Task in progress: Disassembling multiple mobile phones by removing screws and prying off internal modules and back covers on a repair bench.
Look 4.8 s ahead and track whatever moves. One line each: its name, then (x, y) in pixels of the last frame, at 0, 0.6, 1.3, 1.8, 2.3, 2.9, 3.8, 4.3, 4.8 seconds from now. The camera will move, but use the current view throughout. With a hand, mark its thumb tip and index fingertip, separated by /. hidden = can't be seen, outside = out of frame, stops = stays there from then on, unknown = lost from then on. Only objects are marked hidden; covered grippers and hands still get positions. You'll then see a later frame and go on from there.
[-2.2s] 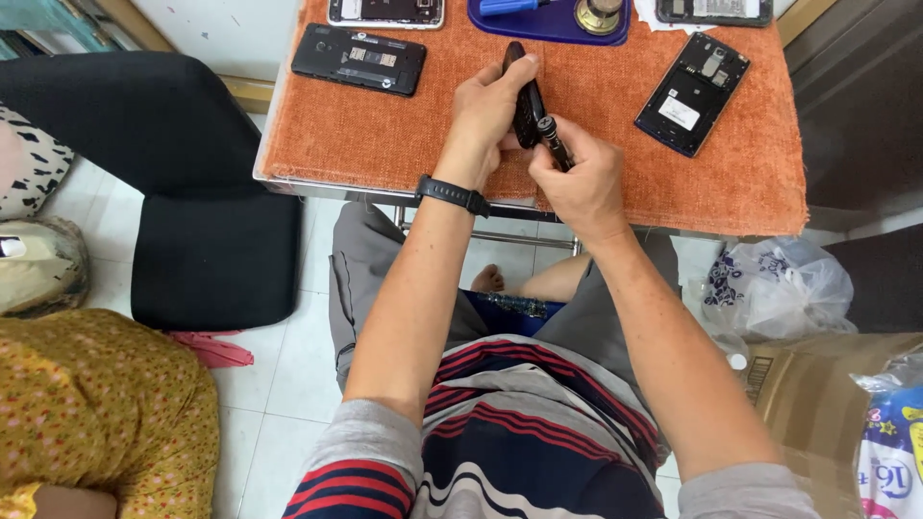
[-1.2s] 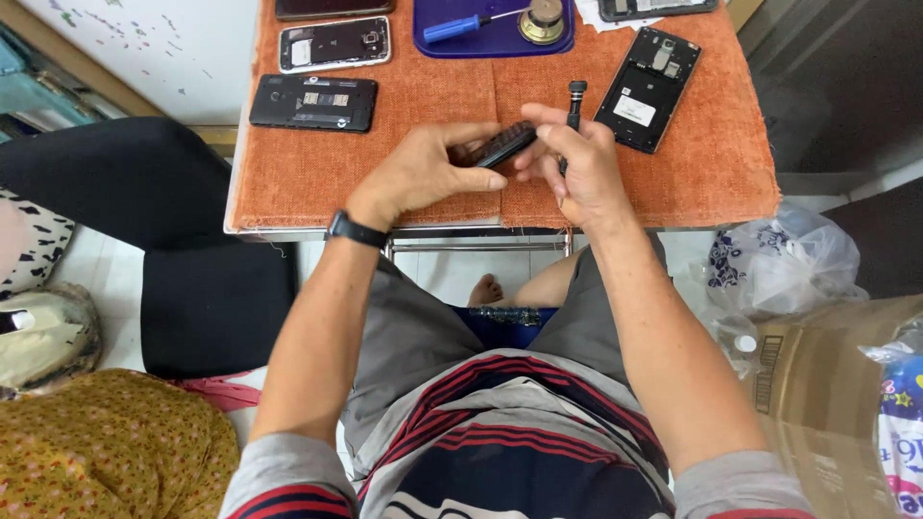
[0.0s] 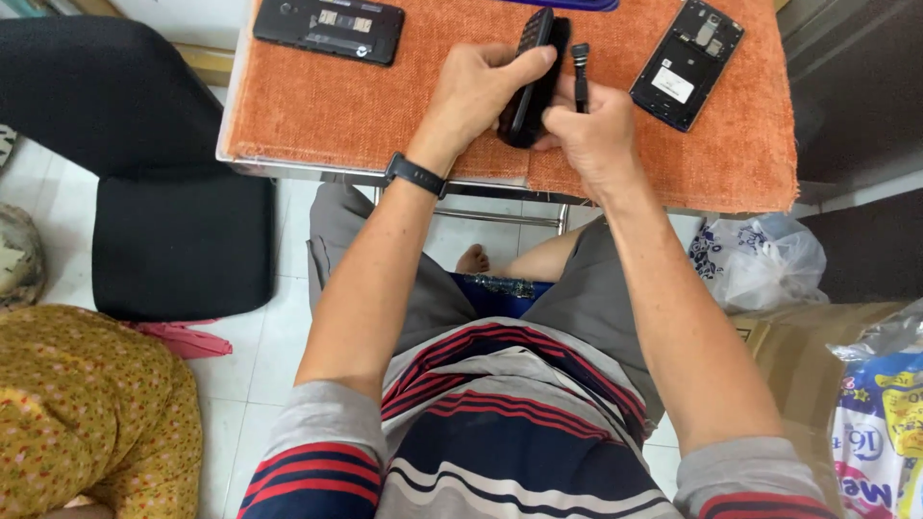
small black keypad phone: (528, 78) (483, 52) (404, 98) (497, 100) (577, 97) (582, 120) (580, 128) stops
black phone back cover: (548, 84) (562, 67) (726, 32) (598, 42) stops
black precision screwdriver: (581, 84) (607, 84) (822, 4) outside outside (723, 47) (692, 50) (693, 52) (678, 58)
left hand: (550, 53)/(515, 91) (465, 5)/(506, 44) (434, 69)/(430, 59) (525, 113)/(505, 55) (550, 154)/(553, 77) (571, 156)/(544, 81) (564, 159)/(547, 104) stops
right hand: (545, 120)/(535, 103) (567, 102)/(568, 66) (771, 26)/outside outside outside (715, 30)/outside (677, 38)/(707, 0) (677, 39)/(707, 1) (654, 35)/(675, 45)

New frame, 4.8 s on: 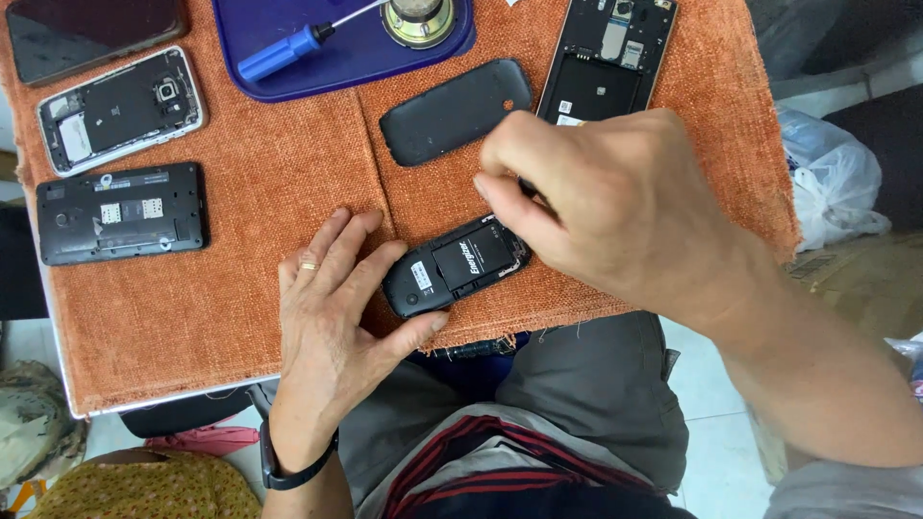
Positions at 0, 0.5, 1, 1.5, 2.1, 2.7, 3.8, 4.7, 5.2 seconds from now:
small black keypad phone: (457, 267) (449, 263) (441, 269) (450, 274) (450, 272) (455, 271) (457, 269) (442, 280) (440, 278)
black precision screwdriver: (534, 190) (533, 165) (520, 188) (512, 187) (513, 197) (509, 196) (502, 200) (541, 171) (523, 185)
left hand: (445, 317)/(405, 248) (438, 317)/(399, 246) (436, 319)/(395, 249) (450, 322)/(452, 281) (444, 310)/(449, 283) (466, 303)/(464, 263) (466, 303)/(465, 266) (451, 310)/(451, 272) (454, 310)/(449, 275)
right hand: (493, 154)/(518, 185) (484, 144)/(520, 155) (512, 160)/(498, 134) (515, 170)/(477, 108) (506, 161)/(487, 139) (498, 174)/(481, 144) (501, 184)/(440, 132) (524, 163)/(506, 114) (522, 168)/(475, 109)

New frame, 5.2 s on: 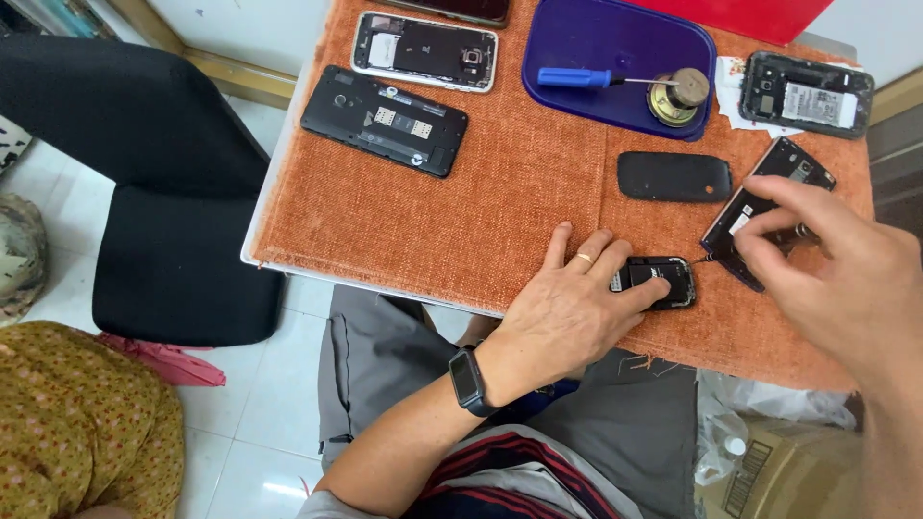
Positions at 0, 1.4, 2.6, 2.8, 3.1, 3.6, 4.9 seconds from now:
right hand: (762, 230)/(751, 178) (755, 225)/(754, 191) (753, 242)/(755, 181) (752, 240)/(757, 187) (761, 235)/(741, 192) (747, 231)/(764, 178) (740, 245)/(764, 176)

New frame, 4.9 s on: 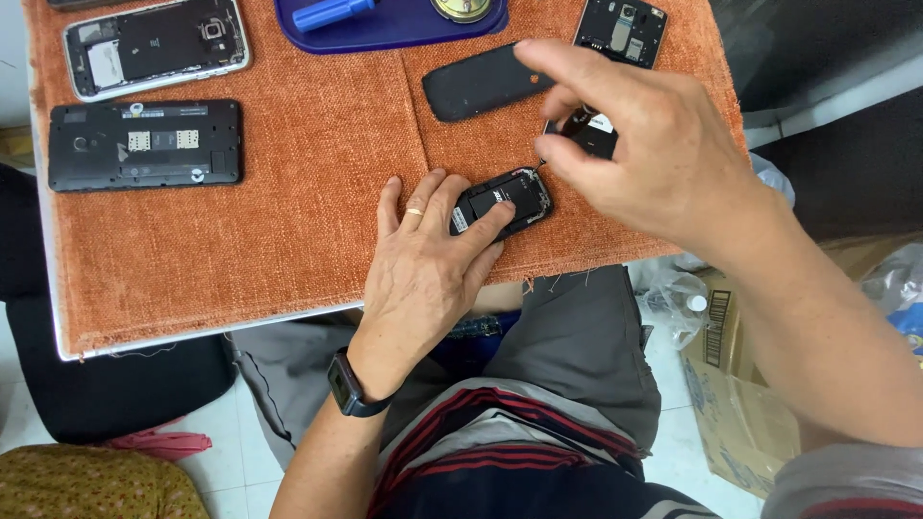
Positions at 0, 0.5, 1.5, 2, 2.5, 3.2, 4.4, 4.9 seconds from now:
small black keypad phone: (500, 205) (502, 206) (495, 206) (454, 193) (393, 207) (354, 216) stops
black precision screwdriver: (574, 125) (573, 124) (583, 128) (557, 128) (477, 118) (389, 111) (397, 111) (405, 101)
left hand: (499, 242)/(508, 207) (496, 239)/(508, 205) (488, 244)/(502, 204) (438, 231)/(442, 142) (384, 241)/(386, 175) (351, 248)/(340, 199) (349, 244)/(330, 197) (351, 244)/(331, 198)
right hand: (548, 135)/(528, 50) (578, 129)/(530, 55) (562, 119)/(546, 54) (549, 130)/(528, 52) (458, 104)/(408, 70) (394, 101)/(304, 62) (392, 128)/(309, 64) (397, 104)/(323, 50)

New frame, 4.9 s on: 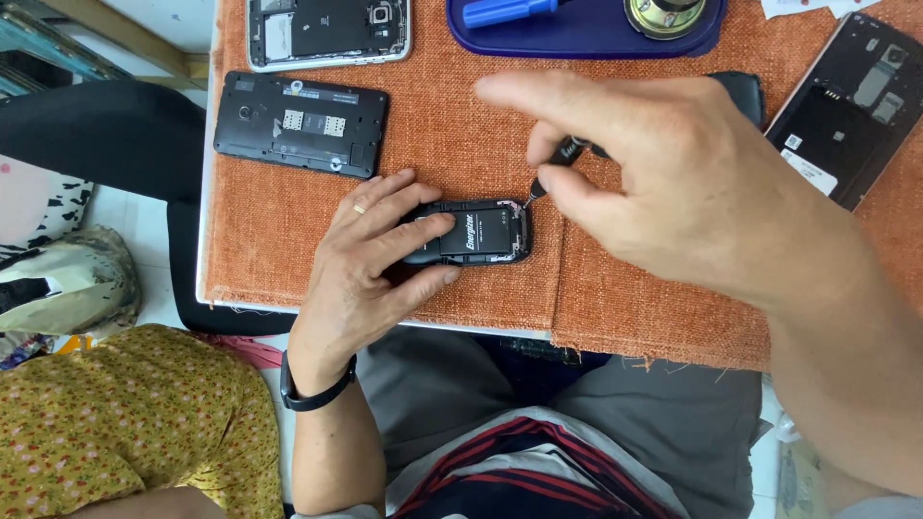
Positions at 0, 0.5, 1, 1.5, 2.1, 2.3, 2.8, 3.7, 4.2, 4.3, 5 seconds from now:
small black keypad phone: (466, 232) (466, 232) (472, 237) (472, 237) (463, 227) (467, 229) (477, 225) (477, 223) (477, 225) (478, 224) (485, 220)
black precision screwdriver: (562, 156) (565, 153) (673, 66) outside (673, 109) (634, 174) (609, 238) (576, 239) (556, 247) (549, 243) (556, 230)
left hand: (457, 273)/(449, 222) (458, 274)/(452, 224) (483, 239)/(480, 174) (653, 105)/(630, 125) (443, 278)/(421, 207) (446, 283)/(418, 201) (446, 276)/(419, 208) (449, 276)/(445, 243) (452, 277)/(430, 207) (450, 275)/(425, 199) (450, 274)/(406, 193)

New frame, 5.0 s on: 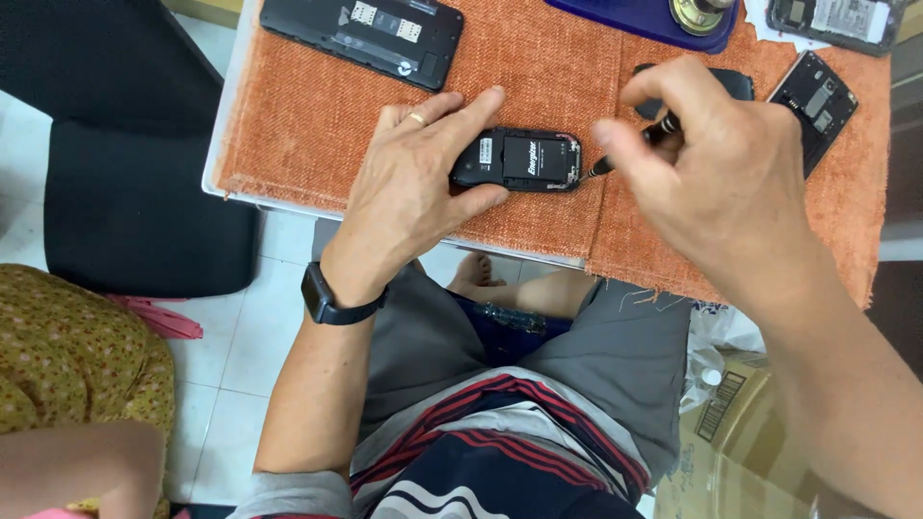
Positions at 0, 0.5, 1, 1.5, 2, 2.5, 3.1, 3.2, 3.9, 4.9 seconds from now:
black precision screwdriver: (643, 140) (640, 140) (636, 140) (636, 147) (635, 144) (648, 142) (647, 143) (644, 147) (629, 152) (646, 148)
left hand: (499, 194)/(497, 93) (499, 194)/(490, 94) (501, 193)/(511, 151) (503, 192)/(510, 160) (505, 192)/(511, 161) (505, 193)/(509, 131) stops
right hand: (607, 127)/(629, 98) (625, 121)/(624, 88) (623, 132)/(623, 87) (619, 126)/(619, 100) (624, 141)/(616, 87) (627, 127)/(631, 84) (633, 140)/(612, 68) (634, 155)/(598, 74) (627, 147)/(583, 94) (616, 136)/(608, 78)

